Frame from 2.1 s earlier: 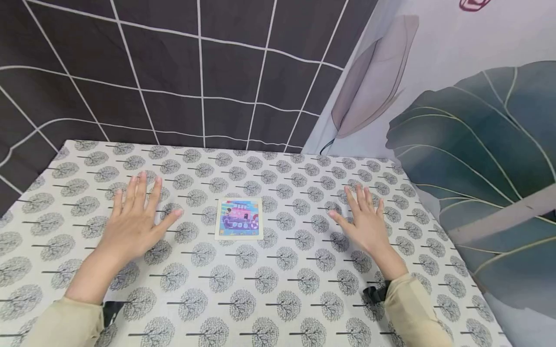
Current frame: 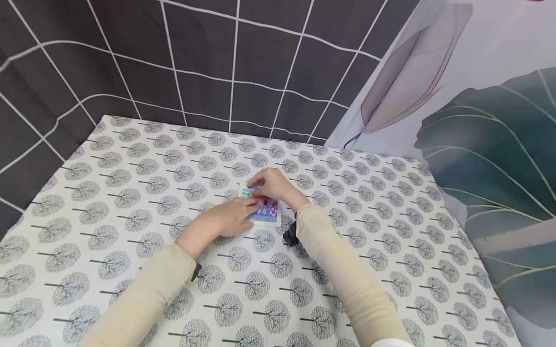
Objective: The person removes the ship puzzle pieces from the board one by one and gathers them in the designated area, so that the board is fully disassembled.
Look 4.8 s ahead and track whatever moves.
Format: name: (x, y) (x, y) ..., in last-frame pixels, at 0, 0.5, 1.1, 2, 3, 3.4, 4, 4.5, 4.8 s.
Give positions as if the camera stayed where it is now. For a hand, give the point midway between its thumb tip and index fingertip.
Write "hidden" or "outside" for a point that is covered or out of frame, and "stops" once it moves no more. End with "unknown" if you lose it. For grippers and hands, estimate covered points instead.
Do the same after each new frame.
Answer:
turquoise corner puzzle piece: (247, 193) (246, 192) (247, 192) (248, 190) (266, 184) (280, 185) (288, 190) stops
right hand: (250, 191) (249, 192) (250, 192) (251, 189) (271, 181) (285, 182) (293, 186) stops

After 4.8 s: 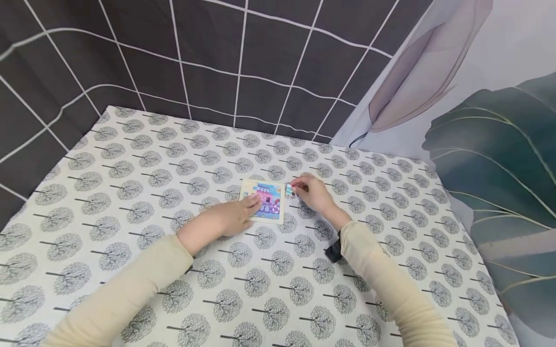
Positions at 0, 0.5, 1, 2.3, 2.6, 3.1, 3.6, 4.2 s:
left hand: (261, 213) (260, 215) (260, 214) (261, 214) (261, 215) (264, 216) (276, 214) (277, 216)
right hand: (295, 187) (294, 189) (293, 182) (260, 190) stops

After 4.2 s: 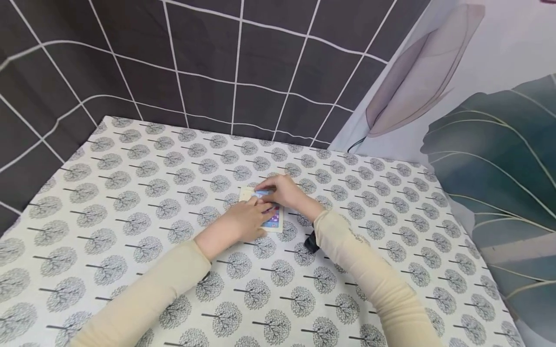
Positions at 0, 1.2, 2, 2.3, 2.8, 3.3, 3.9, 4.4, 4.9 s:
blue and pink edge puzzle piece: (261, 194) (266, 189) (294, 191) (301, 196) stops
left hand: (276, 223) (262, 223) stops
right hand: (259, 195) (268, 190) (298, 192) (306, 196) (312, 199) (310, 198) (309, 198) (310, 199) (302, 194)

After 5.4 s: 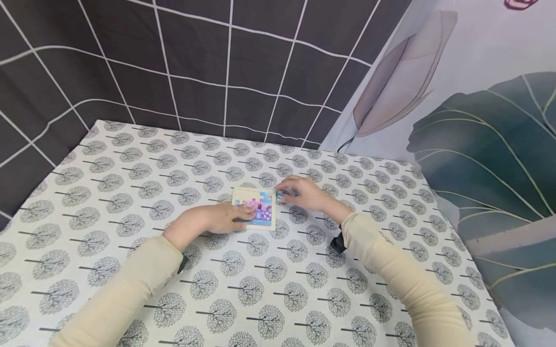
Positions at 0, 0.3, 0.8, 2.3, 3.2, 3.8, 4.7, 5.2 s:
sky-blue corner puzzle piece: (267, 198) (267, 198) (266, 198) (266, 197) (266, 196) (269, 192) (297, 195) (311, 197)
right hand: (280, 195) (272, 198) (265, 202) (266, 200) (265, 200) (269, 195) (297, 197) (311, 198)

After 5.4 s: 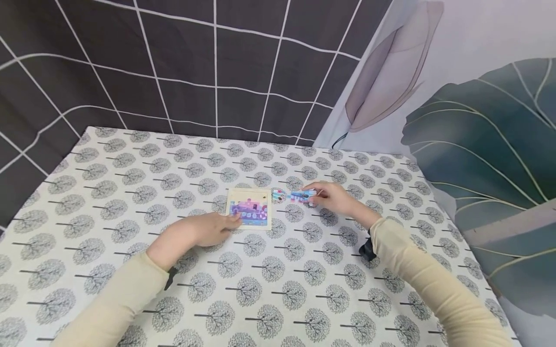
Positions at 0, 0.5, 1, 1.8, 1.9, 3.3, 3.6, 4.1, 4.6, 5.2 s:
right hand: (310, 196) (315, 197) (316, 197) (316, 198) (316, 197) (269, 178) (255, 183) (239, 191) (235, 202) (235, 206)

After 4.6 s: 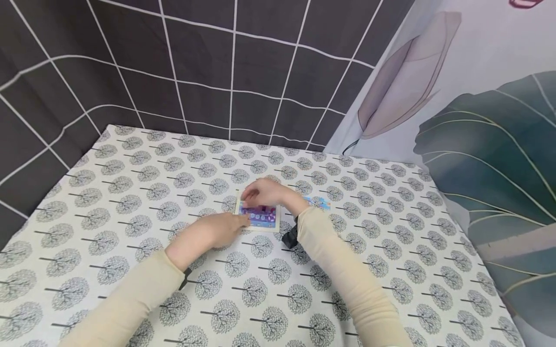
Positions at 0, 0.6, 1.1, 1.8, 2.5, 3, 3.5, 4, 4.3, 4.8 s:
purple and blue edge puzzle piece: (245, 209) (245, 208) (245, 208) (243, 208) (258, 209) (272, 213) (287, 215) stops
right hand: (245, 203) (244, 207) (245, 207) (244, 204) (263, 209) (277, 215) (290, 217) (286, 215) (286, 215) (287, 207)

